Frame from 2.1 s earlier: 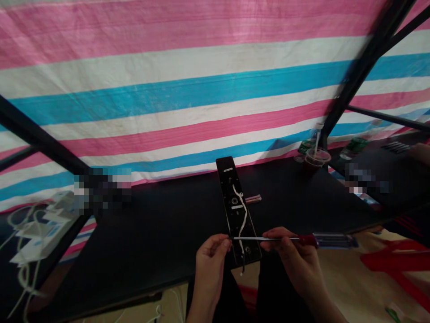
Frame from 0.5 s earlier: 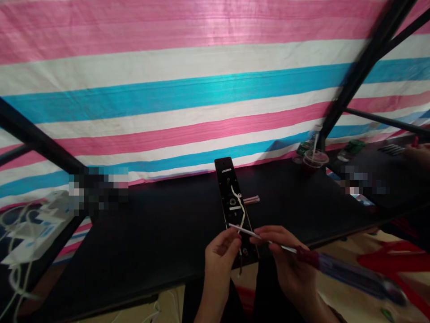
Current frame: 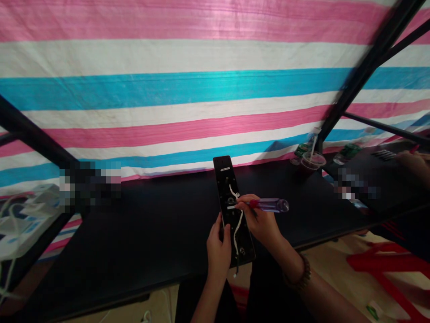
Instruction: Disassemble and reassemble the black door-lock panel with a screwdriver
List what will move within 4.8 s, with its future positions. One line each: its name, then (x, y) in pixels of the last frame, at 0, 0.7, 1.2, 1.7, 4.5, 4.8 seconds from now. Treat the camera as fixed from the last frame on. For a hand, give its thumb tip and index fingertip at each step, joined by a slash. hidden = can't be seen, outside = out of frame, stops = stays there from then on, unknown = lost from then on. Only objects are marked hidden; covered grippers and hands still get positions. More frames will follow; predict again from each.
screwdriver with purple and red handle: (251, 204) (229, 192) (234, 189) (241, 192) (264, 197) (264, 197)
left hand: (227, 224)/(222, 214) (229, 228)/(224, 212) (229, 227)/(223, 212) (228, 228)/(222, 212) (223, 205)/(222, 198) (223, 206)/(221, 197)
right hand: (242, 205)/(237, 208) (225, 197)/(221, 200) (227, 193)/(227, 196) (228, 194)/(231, 195) (272, 200)/(270, 188) (240, 202)/(238, 195)

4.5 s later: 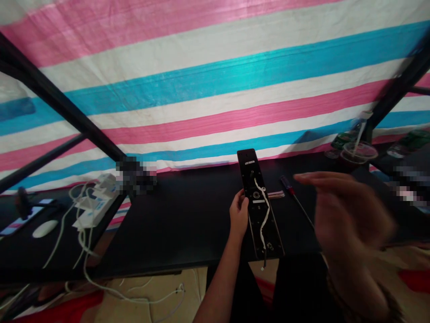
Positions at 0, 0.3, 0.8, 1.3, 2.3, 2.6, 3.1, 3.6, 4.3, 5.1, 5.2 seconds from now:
screwdriver with purple and red handle: (292, 192) (292, 192) (292, 192) (292, 192) (292, 192) (292, 192) (292, 192) (292, 192) (290, 192) (262, 175) (264, 173)
right hand: (309, 195)/(305, 181) (266, 195)/(262, 188) (263, 199)/(263, 186) (262, 196)/(261, 187) (259, 195)/(259, 182) (260, 200)/(260, 185) (262, 200)/(261, 185) (264, 196)/(261, 184) (287, 196)/(287, 190) (264, 187)/(261, 184) (260, 186)/(257, 184)

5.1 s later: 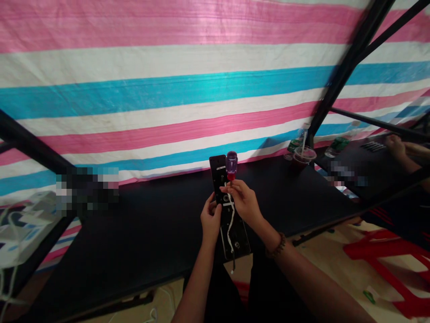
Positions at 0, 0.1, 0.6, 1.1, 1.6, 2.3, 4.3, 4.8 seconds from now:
screwdriver with purple and red handle: (231, 179) (233, 177) (237, 187) (221, 188) (219, 184) (226, 181) (255, 192) (255, 192)
plastic drink cup with straw: (302, 161) (302, 161) (302, 161) (302, 161) (302, 161) (302, 161) (302, 158) (283, 236)
left hand: (222, 204)/(215, 193) (222, 204)/(215, 194) (222, 204)/(215, 194) (222, 204)/(215, 194) (222, 204)/(215, 194) (222, 204)/(215, 194) (213, 214)/(215, 216) (213, 216)/(215, 217)
right hand: (231, 189)/(230, 187) (227, 188)/(225, 187) (228, 194)/(223, 196) (221, 193)/(215, 196) (216, 191)/(216, 196) (220, 188)/(218, 188) (293, 155)/(303, 145) (282, 252)/(263, 222)

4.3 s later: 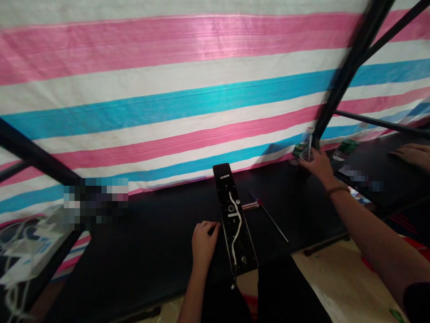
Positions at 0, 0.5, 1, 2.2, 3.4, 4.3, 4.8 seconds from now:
plastic drink cup with straw: (308, 163) (289, 256) (290, 298) (288, 294) (304, 275) (305, 165) (305, 167)
left hand: (218, 225)/(220, 227) (218, 227)/(220, 228) (217, 227)/(220, 228) (217, 227)/(218, 224) (210, 225)/(211, 226) (210, 225)/(206, 220) (217, 220)/(217, 212)
right hand: (298, 160)/(308, 149) (291, 273)/(268, 242) outside/(271, 270) outside/(267, 271) (305, 317)/(275, 260) (296, 163)/(308, 150) (267, 211)/(277, 214)

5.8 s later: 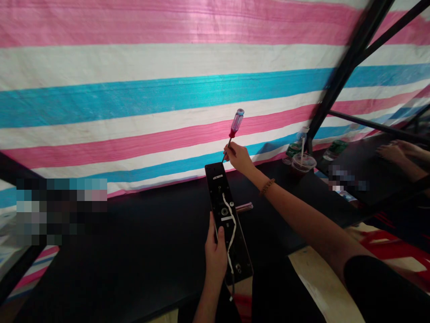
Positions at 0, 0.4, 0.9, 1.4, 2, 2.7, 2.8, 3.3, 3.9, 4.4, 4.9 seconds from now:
screwdriver with purple and red handle: (232, 135) (225, 137) (220, 140) (222, 139) (223, 138) (224, 137) (225, 136) (222, 137) (224, 138) (220, 140) (219, 141)
right hand: (224, 147)/(226, 153) (221, 150)/(222, 154) (213, 148)/(220, 156) (218, 149)/(215, 151) (218, 143)/(219, 149) (220, 144)/(219, 144) (222, 143)/(217, 142) (222, 145)/(217, 145) (222, 144)/(218, 144) (219, 146)/(216, 146) (218, 146)/(215, 147)

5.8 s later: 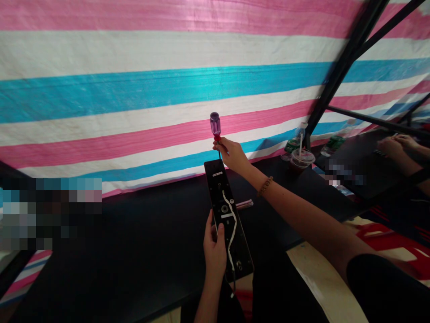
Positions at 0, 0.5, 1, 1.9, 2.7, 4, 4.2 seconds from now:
screwdriver with purple and red handle: (217, 139) (217, 135) (215, 137) (218, 139) (233, 137) (237, 143) (236, 143)
right hand: (217, 146)/(213, 146) (216, 143)/(214, 145) (214, 145)/(212, 147) (215, 146)/(213, 147) (225, 142)/(222, 144) (227, 147)/(224, 149) (227, 148)/(224, 149)

